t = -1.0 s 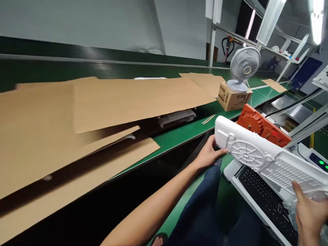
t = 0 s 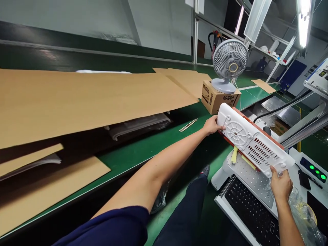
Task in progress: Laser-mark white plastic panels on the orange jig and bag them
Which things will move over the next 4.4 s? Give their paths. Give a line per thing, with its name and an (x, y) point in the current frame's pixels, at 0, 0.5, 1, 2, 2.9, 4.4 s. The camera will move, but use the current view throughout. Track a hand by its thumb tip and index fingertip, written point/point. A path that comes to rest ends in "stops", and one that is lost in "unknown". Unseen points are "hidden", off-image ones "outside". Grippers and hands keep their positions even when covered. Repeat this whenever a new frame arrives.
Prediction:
clear plastic bag: (305, 217) (305, 217) (305, 217) (305, 217) outside outside
left hand: (226, 129)/(221, 118) (227, 125)/(223, 119) (226, 125)/(221, 119) (230, 124)/(238, 112) (239, 148)/(242, 136) (234, 155)/(239, 143)
right hand: (273, 166)/(277, 168) (273, 165)/(276, 167) (271, 166)/(275, 166) (272, 167)/(278, 165) outside (285, 157)/(286, 157)

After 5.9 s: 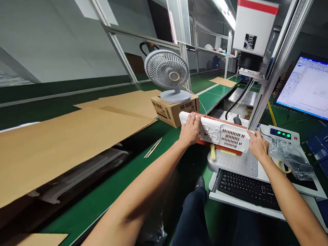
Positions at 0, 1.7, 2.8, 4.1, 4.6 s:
clear plastic bag: (290, 157) outside outside (237, 226) (244, 218)
left hand: (199, 132)/(199, 116) (246, 200)/(248, 196) (271, 222)/(273, 219) (233, 226)/(236, 206) (248, 215)/(247, 192)
right hand: (253, 141)/(249, 131) (296, 243)/(287, 236) (266, 226)/(260, 225) (238, 215)/(238, 216) (238, 221)/(242, 193)

